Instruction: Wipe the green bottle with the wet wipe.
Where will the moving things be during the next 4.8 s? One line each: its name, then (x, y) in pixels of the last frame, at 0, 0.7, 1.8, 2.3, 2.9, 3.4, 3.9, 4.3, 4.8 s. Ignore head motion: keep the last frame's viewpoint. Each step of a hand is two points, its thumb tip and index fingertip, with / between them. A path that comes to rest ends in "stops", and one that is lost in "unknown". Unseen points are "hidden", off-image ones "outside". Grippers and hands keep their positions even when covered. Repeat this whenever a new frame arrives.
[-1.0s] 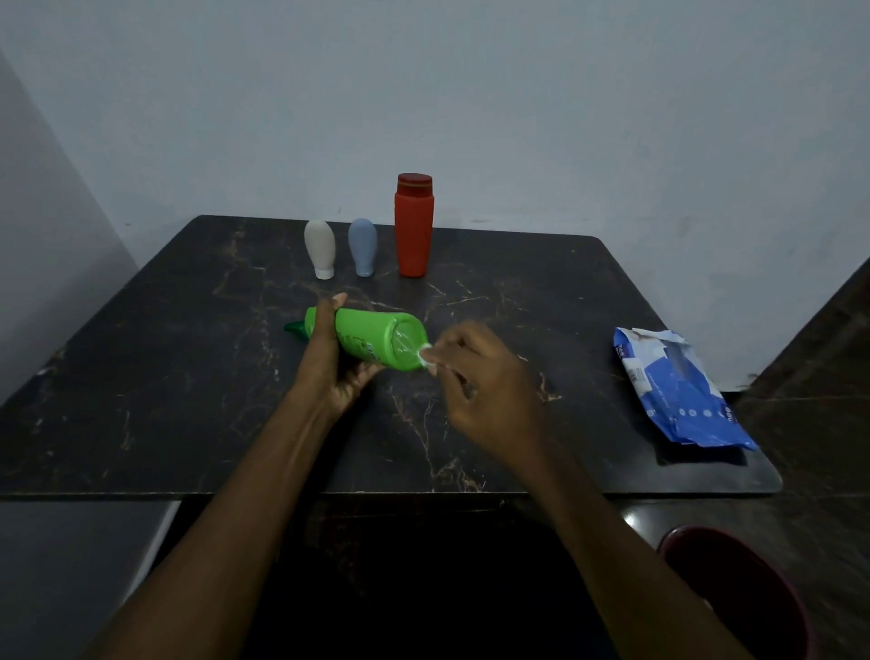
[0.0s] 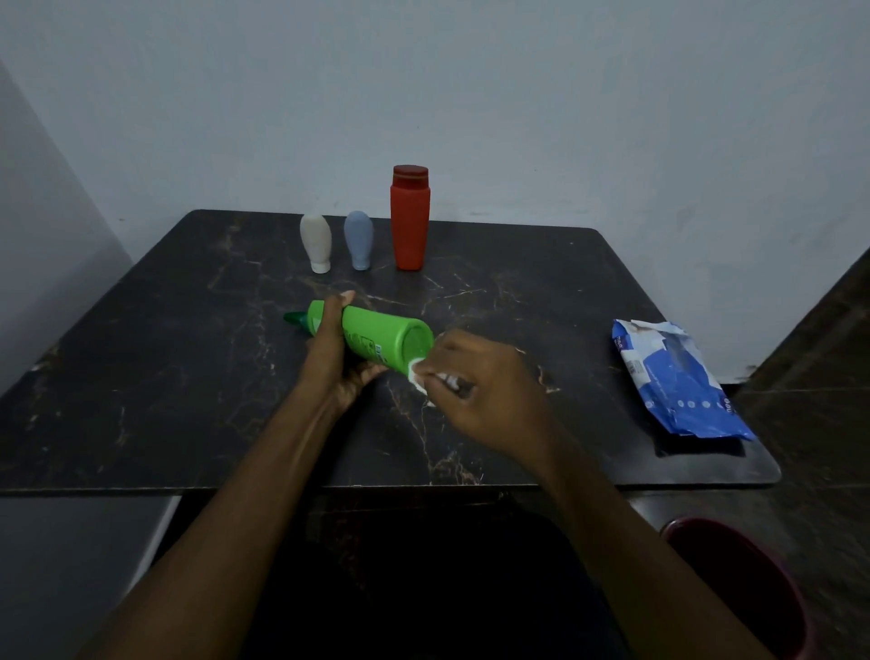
green pump bottle: (370, 333) (369, 336) (370, 336) (371, 336) (370, 335) (372, 337) (372, 339) (378, 348) (441, 279)
white wet wipe: (417, 376) (414, 340) (431, 372) (446, 358) (418, 355) (422, 368) (431, 373) (475, 349) (453, 297)
left hand: (360, 296)/(366, 311) (361, 296)/(365, 311) (357, 299)/(362, 311) (357, 299)/(362, 310) (356, 297)/(360, 314) (359, 295)/(359, 314) (355, 297)/(343, 317) (376, 314)/(358, 305) (445, 232)/(457, 230)
right hand: (424, 369)/(417, 364) (425, 335)/(424, 322) (437, 358)/(437, 356) (456, 350)/(453, 340) (427, 367)/(426, 351) (431, 380)/(422, 364) (436, 383)/(433, 376) (481, 346)/(480, 335) (455, 297)/(452, 291)

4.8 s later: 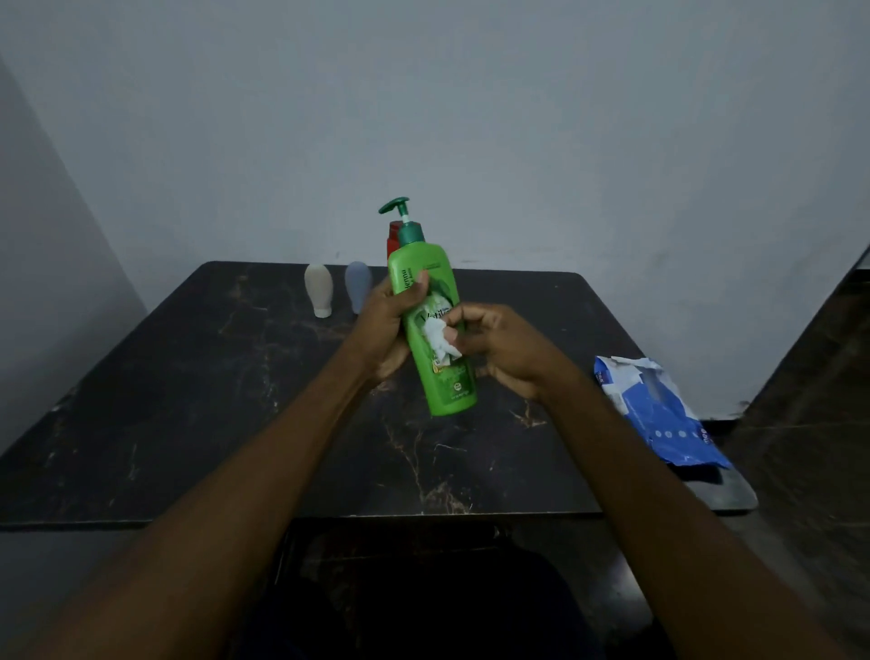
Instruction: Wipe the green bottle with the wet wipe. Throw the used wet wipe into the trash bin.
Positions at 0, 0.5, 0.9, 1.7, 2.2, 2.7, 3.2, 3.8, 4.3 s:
green pump bottle: (430, 321) (469, 289) (467, 258) (460, 256) (462, 250) (462, 250) (462, 250) (462, 250) hidden
white wet wipe: (439, 337) (470, 311) (466, 279) (459, 274) (471, 261) (476, 272) (542, 246) (818, 277) outside
left hand: (431, 281)/(443, 279) (467, 257)/(460, 234) (469, 236)/(464, 211) (462, 237)/(458, 211) (453, 227)/(437, 206) (472, 284)/(460, 266) (539, 255)/(541, 250) (812, 279)/(808, 281) outside/(864, 513)
right hand: (440, 337)/(438, 332) (472, 308)/(471, 303) (468, 274)/(469, 275) (462, 271)/(461, 271) (477, 256)/(472, 258) (487, 273)/(485, 266) (550, 251)/(552, 240) (839, 284)/(837, 280) outside

